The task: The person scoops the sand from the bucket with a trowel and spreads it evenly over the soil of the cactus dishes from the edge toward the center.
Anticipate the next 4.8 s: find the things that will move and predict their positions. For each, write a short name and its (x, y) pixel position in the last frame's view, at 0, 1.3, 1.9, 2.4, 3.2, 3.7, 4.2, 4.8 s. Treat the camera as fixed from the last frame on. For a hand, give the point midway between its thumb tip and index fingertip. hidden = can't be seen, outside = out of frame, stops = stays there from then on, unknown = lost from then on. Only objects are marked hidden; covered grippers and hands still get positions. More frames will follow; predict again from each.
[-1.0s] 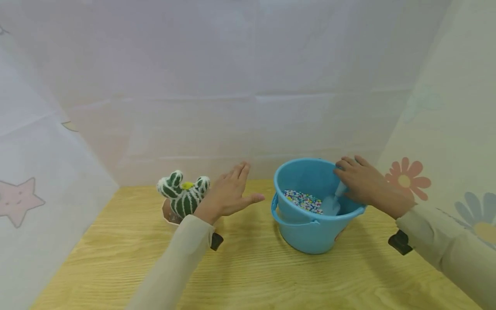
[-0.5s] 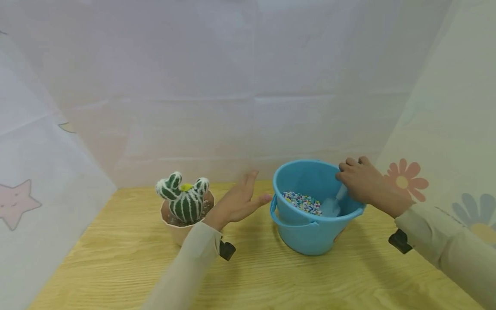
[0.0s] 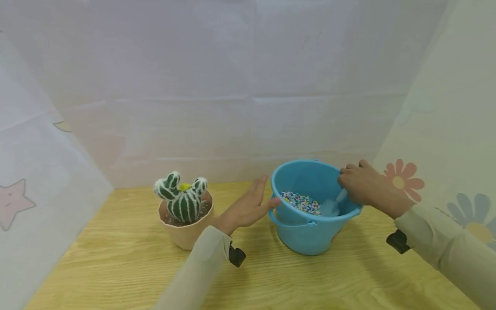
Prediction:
light blue trowel: (336, 201) (332, 197) (332, 193) (333, 194) (330, 193) (321, 196) (312, 194) (312, 191)
right hand: (353, 191) (337, 165) (343, 161) (333, 165) (336, 161) (328, 164) (329, 159) (345, 159)

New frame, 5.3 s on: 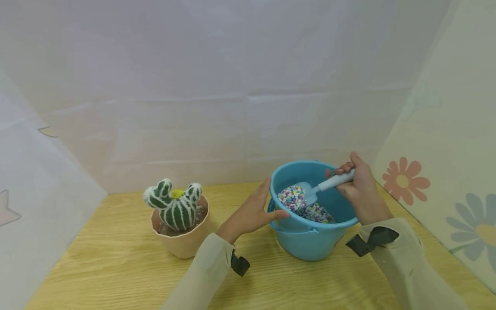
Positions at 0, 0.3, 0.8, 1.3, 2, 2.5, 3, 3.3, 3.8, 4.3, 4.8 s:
light blue trowel: (316, 189) (319, 187) (324, 181) (324, 178) (317, 177) (315, 176) stops
blue plastic bucket: (312, 214) (312, 214) (312, 214) (312, 214) (312, 214) (312, 214) (314, 214) (323, 212) (332, 210) (333, 211) (337, 211)
left hand: (288, 192) (287, 193) (287, 192) (286, 191) (279, 194) (286, 194) (289, 194) (302, 194) (310, 192) (315, 193) (311, 193)
right hand: (361, 158) (366, 159) (380, 158) (383, 160) (377, 159) (374, 159) (366, 158) (372, 158) stops

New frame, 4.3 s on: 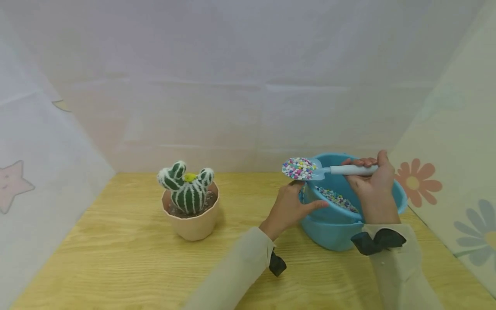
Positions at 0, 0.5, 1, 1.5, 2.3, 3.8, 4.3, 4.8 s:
light blue trowel: (325, 171) (325, 171) (320, 171) (313, 171) (295, 171) (257, 178) (255, 182) (249, 184)
left hand: (327, 188) (323, 187) (298, 196) (275, 203) (242, 216) (183, 206) (171, 194) (176, 198)
right hand: (389, 157) (389, 158) (383, 158) (375, 156) (351, 153) (308, 156) (302, 161) (296, 165)

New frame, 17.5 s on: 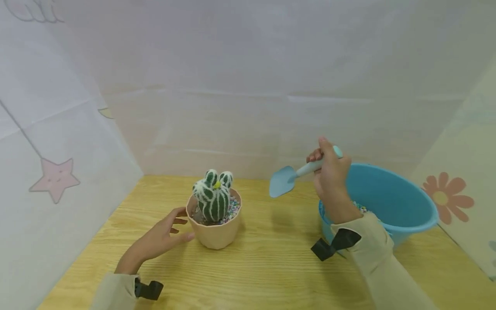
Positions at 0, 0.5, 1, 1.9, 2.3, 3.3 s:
light blue trowel: (297, 174) (307, 176) (318, 178) (351, 178) (366, 176) (389, 182)
left hand: (195, 220) (194, 230) (197, 242) (226, 259) (246, 252) (291, 202)
right hand: (328, 145) (342, 146) (356, 144) (403, 147) (427, 150) (444, 156)

